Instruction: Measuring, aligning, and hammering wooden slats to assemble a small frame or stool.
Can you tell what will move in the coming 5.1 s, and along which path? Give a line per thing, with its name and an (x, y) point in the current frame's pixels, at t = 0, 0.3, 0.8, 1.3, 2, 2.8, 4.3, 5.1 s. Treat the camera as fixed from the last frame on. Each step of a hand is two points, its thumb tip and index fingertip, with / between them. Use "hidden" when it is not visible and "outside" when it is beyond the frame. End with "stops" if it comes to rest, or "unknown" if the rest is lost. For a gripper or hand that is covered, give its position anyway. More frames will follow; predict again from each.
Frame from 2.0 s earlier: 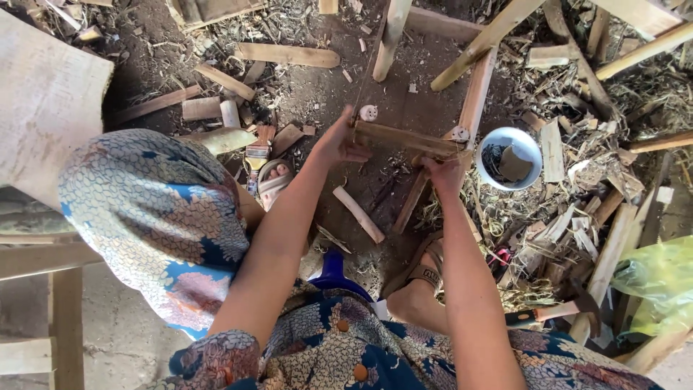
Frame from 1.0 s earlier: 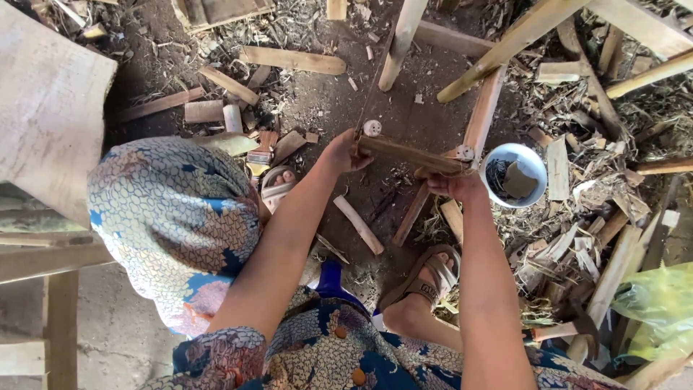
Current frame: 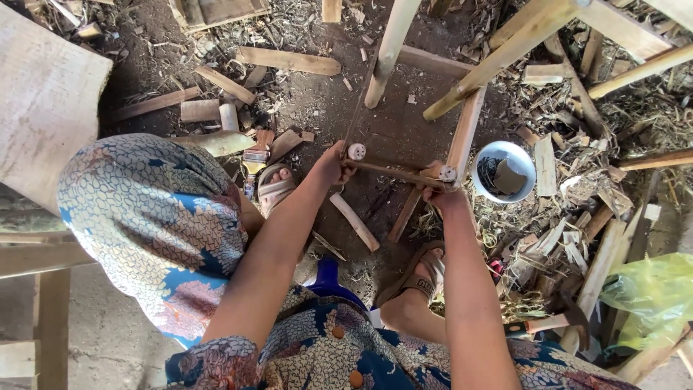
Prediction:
wooden chair frame with round legs: (414, 115) (416, 112) (416, 110) (416, 107) (419, 107) (437, 134) (439, 87) (436, 95)
dark brown wooden slat: (396, 174) (396, 172) (396, 170) (397, 167) (398, 168) (551, 183) (535, 34) (535, 62)
left hand: (355, 144)/(351, 157) (353, 144)/(349, 161) (347, 144)/(351, 162) (350, 145)/(351, 159) (352, 145)/(354, 161) (367, 87)/(360, 90) (406, 46)/(391, 26) (374, 82)/(372, 91)
right hand: (431, 164)/(426, 170) (440, 165)/(429, 171) (434, 167)/(434, 173) (441, 169)/(434, 174) (436, 164)/(444, 163) (515, 203)/(520, 199) (516, 50)/(495, 45) (483, 109)/(497, 97)

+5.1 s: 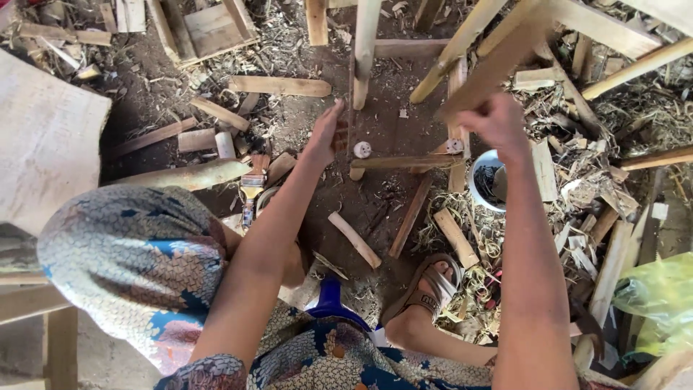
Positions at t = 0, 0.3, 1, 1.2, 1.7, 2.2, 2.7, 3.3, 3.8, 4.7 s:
wooden chair frame with round legs: (407, 106) (407, 100) (400, 94) (402, 94) (400, 95) (398, 97) (402, 97) (409, 106) (414, 105) (401, 105)
dark brown wooden slat: (493, 67) (399, 90) (387, 153) (388, 154) (387, 155) (386, 156) (396, 157) (404, 162) (406, 160) (395, 162)
reddish-brown wooden slat: (410, 216) (410, 216) (410, 216) (410, 216) (410, 216) (410, 216) (410, 216) (410, 216) (404, 227) (391, 237)
left hand: (344, 99)/(346, 107) (344, 115)/(345, 119) (349, 139)/(350, 140) (345, 142)/(349, 143) (345, 143)/(358, 150) (346, 145)/(354, 151) (346, 145)/(353, 150) (354, 146)/(362, 153) (359, 147)/(366, 157) (345, 149)/(361, 158)
right hand: (449, 116)/(462, 103) (423, 122)/(428, 120) (414, 140)/(420, 140) (413, 145)/(421, 147) (413, 147)/(416, 146) (414, 147)/(418, 147) (412, 106)/(405, 91) (471, 221)/(471, 217) (407, 237)/(412, 236) (573, 261)/(565, 264)

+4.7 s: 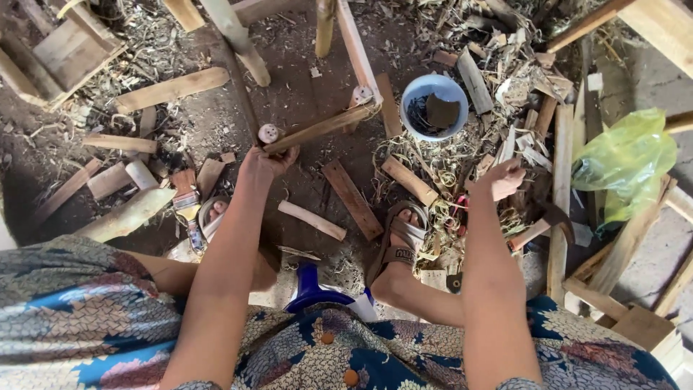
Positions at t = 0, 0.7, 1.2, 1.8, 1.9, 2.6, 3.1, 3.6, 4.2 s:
wooden chair frame with round legs: (298, 67) (293, 64) (295, 65) (298, 72) (300, 71) (297, 74) (293, 63) (290, 65) (261, 78)
short brown wooden slat: (388, 106) (388, 106) (386, 117) (351, 136) (338, 145) (156, 267) stops
left hand: (262, 136)/(283, 139) (268, 135)/(284, 136) (265, 136)/(278, 139) (263, 139)/(274, 142) (264, 139)/(274, 141) (265, 135)/(274, 140) (258, 130)/(269, 133) (255, 133)/(266, 137) (223, 126)/(216, 116)
right hand: (514, 160)/(508, 166) (479, 186)/(508, 176) (387, 138)/(387, 126) (355, 139)/(368, 129) (348, 149)/(356, 146) (345, 169)/(340, 164) (304, 127)/(299, 128) (301, 117)/(301, 124) (297, 119)/(298, 120)

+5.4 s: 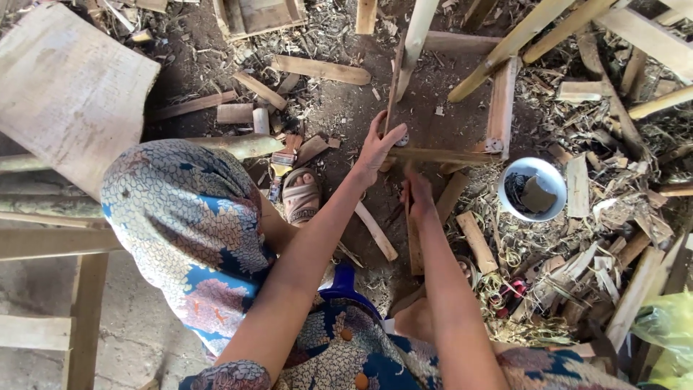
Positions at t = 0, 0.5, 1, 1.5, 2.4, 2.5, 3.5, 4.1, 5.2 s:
dark brown wooden slat: (414, 190) (477, 157) (424, 102) (416, 102) (417, 98) (419, 98) (414, 104) stops
left hand: (411, 122)/(391, 109) (411, 127)/(390, 112) (412, 128)/(391, 113) (411, 128)/(390, 112) (396, 101)/(398, 112) (402, 107)/(396, 115) (410, 103)/(381, 96) (410, 104)/(381, 94) (411, 103)/(387, 89)
right hand: (409, 167)/(407, 181) (471, 155)/(464, 149) (413, 81)/(435, 90) (403, 92)/(412, 96) (408, 101)/(419, 102) (408, 101)/(419, 101) (397, 97)/(413, 103) (404, 97)/(409, 98) (409, 89)/(413, 91)

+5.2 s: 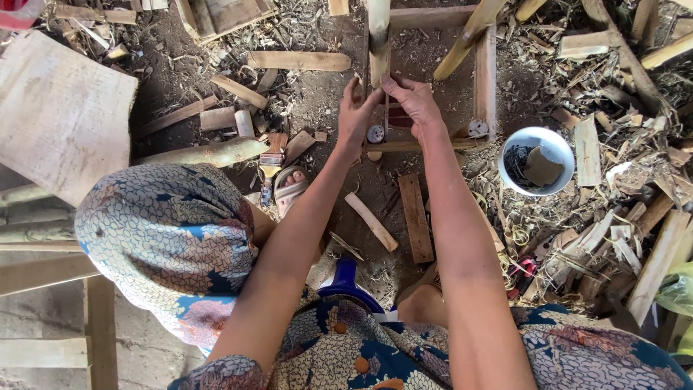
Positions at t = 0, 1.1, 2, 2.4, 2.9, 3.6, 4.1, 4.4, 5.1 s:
wooden chair frame with round legs: (429, 82) (431, 78) (418, 72) (395, 67) (402, 74) (422, 80) (423, 81) (427, 84) (429, 101)
dark brown wooden slat: (387, 92) (388, 79) (370, 79) (356, 101) (362, 100) (377, 77) (382, 74) (383, 95) (344, 177)
left hand: (382, 89)/(361, 79) (389, 87)/(369, 89) (371, 101)/(350, 94) (366, 111)/(352, 103) (368, 111)/(356, 107) (377, 96)/(356, 88) (383, 93)/(357, 91) (361, 84)/(364, 98) (282, 163)/(281, 161)
right hand: (375, 75)/(383, 77) (381, 73)/(390, 74) (463, 95)/(477, 81) (411, 93)/(449, 45) (420, 87)/(449, 41) (460, 104)/(468, 101) (394, 88)/(402, 70) (373, 110)/(387, 87) (361, 205)/(347, 178)

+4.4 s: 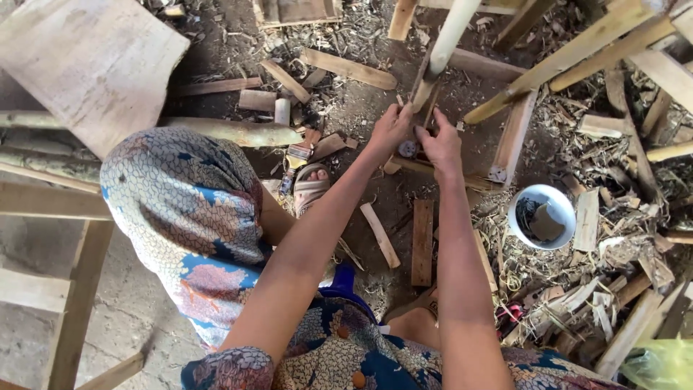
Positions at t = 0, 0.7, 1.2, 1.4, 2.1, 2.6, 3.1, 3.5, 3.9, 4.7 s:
wooden chair frame with round legs: (468, 117) (465, 133) (465, 133) (465, 133) (465, 133) (465, 133) (465, 133) (465, 133) (454, 130) (446, 131)
dark brown wooden slat: (428, 117) (372, 185) (354, 234) (351, 229) (359, 226) (358, 233) stops
long pale slat with rounded end: (349, 68) (349, 68) (349, 68) (349, 68) (347, 70) (347, 92) (484, 145) (555, 227) (574, 135) hidden
left hand: (414, 102)/(408, 115) (304, 152)/(303, 150) (331, 106)/(327, 94) (344, 90)/(351, 68) (351, 84)/(361, 76) (370, 113)/(369, 112) (413, 111)/(428, 101) (402, 114)/(405, 84) (425, 114)/(418, 80) (416, 97)/(409, 86)
right hand: (417, 129)/(435, 111) (385, 219)/(374, 188) (357, 235)/(356, 214) (358, 238)/(356, 224) (372, 231)/(373, 217) (382, 191)/(415, 157) (434, 201)/(439, 191) (521, 232)/(543, 233) (515, 168)/(533, 158) (466, 110)/(475, 104)

